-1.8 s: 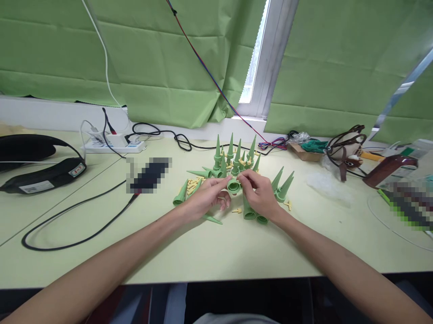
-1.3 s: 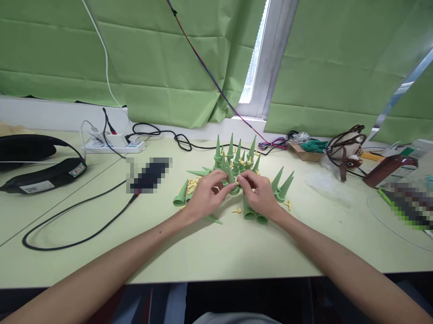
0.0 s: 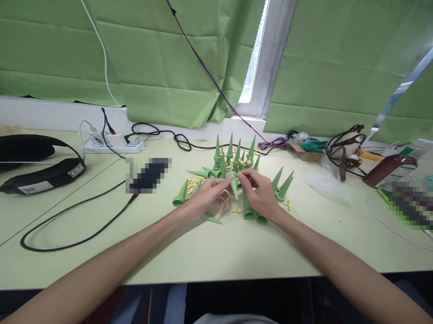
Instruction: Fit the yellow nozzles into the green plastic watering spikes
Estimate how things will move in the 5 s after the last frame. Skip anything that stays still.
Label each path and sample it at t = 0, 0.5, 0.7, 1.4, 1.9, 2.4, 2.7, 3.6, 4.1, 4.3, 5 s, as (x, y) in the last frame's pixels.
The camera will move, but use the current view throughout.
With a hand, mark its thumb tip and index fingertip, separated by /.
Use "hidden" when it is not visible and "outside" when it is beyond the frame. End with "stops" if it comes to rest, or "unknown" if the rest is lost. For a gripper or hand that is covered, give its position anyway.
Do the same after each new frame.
green plastic watering spike: (235, 184) (232, 190) (229, 191) (232, 192) (232, 181) (233, 184) (235, 181) (233, 178) (235, 176) (235, 177) (236, 190)
left hand: (235, 178)/(235, 194) (234, 179)/(234, 189) (233, 180)/(234, 187) (236, 182)/(230, 191) (238, 185)/(232, 186) (226, 187)/(234, 180) (230, 175)/(229, 188) (236, 187)/(235, 185) (232, 177)/(229, 182) (232, 174)/(231, 196) (237, 183)/(231, 193)

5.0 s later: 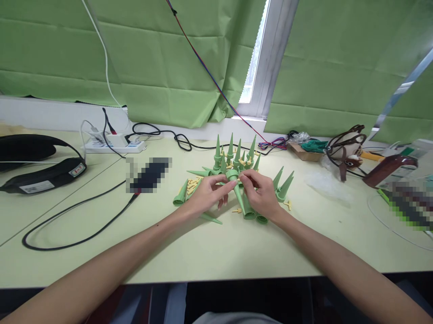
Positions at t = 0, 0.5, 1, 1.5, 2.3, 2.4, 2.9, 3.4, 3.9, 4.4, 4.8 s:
green plastic watering spike: (237, 190) (233, 183) (235, 181) (232, 184) (234, 175) (236, 175) (235, 183) (232, 183) (232, 186) (233, 186) (230, 179)
left hand: (238, 183)/(231, 193) (233, 189)/(234, 182) (232, 179)/(230, 191) (237, 180)/(235, 189) (235, 184)/(234, 176) (234, 180)/(231, 181) (236, 179)/(234, 195) (240, 193)/(231, 187) (230, 190)/(229, 188) (236, 176)/(236, 193) (237, 185)/(231, 190)

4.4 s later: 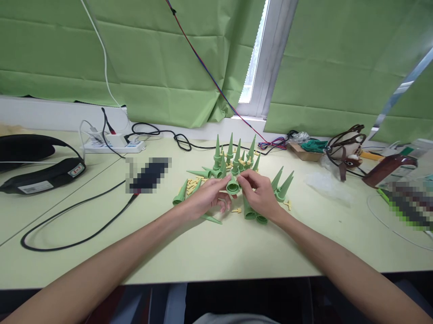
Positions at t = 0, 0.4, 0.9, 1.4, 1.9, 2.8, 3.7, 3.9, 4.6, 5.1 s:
green plastic watering spike: (233, 186) (230, 179) (233, 178) (234, 178) (236, 190) (233, 184) (232, 187) (231, 181) (234, 177) (235, 183)
left hand: (235, 176)/(235, 193) (237, 185)/(231, 190) (234, 186)/(236, 179) (232, 174)/(234, 194) (235, 181)/(231, 191) (230, 188)/(233, 182) (235, 177)/(236, 189) (235, 180)/(232, 191) (234, 188)/(240, 179) (234, 176)/(234, 196)

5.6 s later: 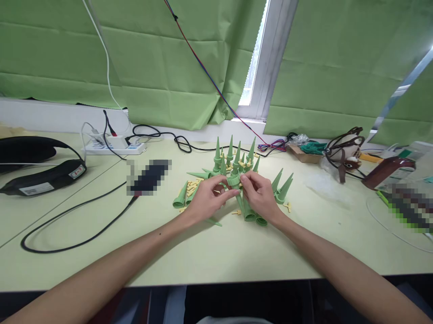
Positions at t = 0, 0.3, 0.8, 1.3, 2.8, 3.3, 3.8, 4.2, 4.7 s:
left hand: (239, 192)/(231, 190) (233, 191)/(233, 189) (235, 181)/(236, 190) (235, 184)/(233, 193) (236, 181)/(233, 180) (232, 180)/(230, 194) stops
right hand: (241, 177)/(245, 190) (240, 177)/(244, 191) (242, 175)/(243, 185) (238, 180)/(241, 190) (236, 179)/(239, 188) (225, 196)/(236, 197) stops

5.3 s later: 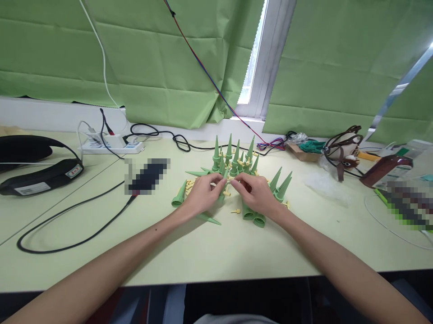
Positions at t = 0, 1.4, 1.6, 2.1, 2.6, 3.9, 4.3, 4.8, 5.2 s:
green plastic watering spike: (221, 193) (214, 209) stops
yellow nozzle body: (227, 193) (224, 203) stops
yellow T-shaped nozzle valve: (236, 212) (236, 212) hidden hidden hidden (233, 180) (231, 180) (231, 181) (234, 177)
left hand: (229, 179)/(226, 187) (215, 190)/(217, 191) (216, 186)/(218, 187) (224, 184)/(226, 183) (225, 185)/(228, 184) (232, 182)/(231, 189) (228, 176)/(226, 186) (229, 177)/(226, 188) (225, 178)/(221, 187)
right hand: (232, 183)/(236, 189) (227, 202)/(235, 204) (227, 209)/(235, 208) (230, 216)/(237, 211) (232, 205)/(236, 210) (236, 181)/(234, 187) (233, 185)/(233, 180) (235, 182)/(233, 182) (237, 179)/(235, 179)

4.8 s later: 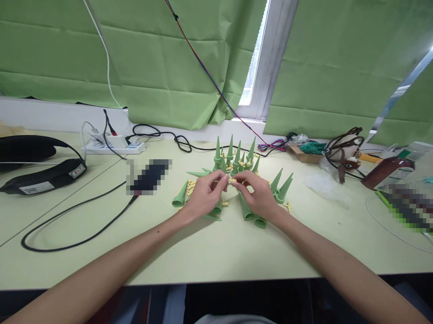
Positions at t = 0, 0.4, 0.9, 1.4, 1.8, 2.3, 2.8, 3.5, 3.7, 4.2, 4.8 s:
green plastic watering spike: (215, 210) (215, 210) (221, 206) (219, 208) (221, 206) (219, 187) stops
yellow nozzle body: (225, 204) (225, 204) (227, 205) (227, 208) (230, 206) (226, 188) (222, 184) (224, 184) stops
left hand: (230, 178)/(227, 188) (226, 179)/(222, 188) (222, 195)/(219, 194) (222, 197)/(220, 193) (226, 196)/(224, 189) (227, 174)/(219, 184) (222, 166)/(215, 176) (226, 168)/(219, 178) (228, 170)/(224, 177) (229, 175)/(226, 181) (231, 178)/(226, 184)

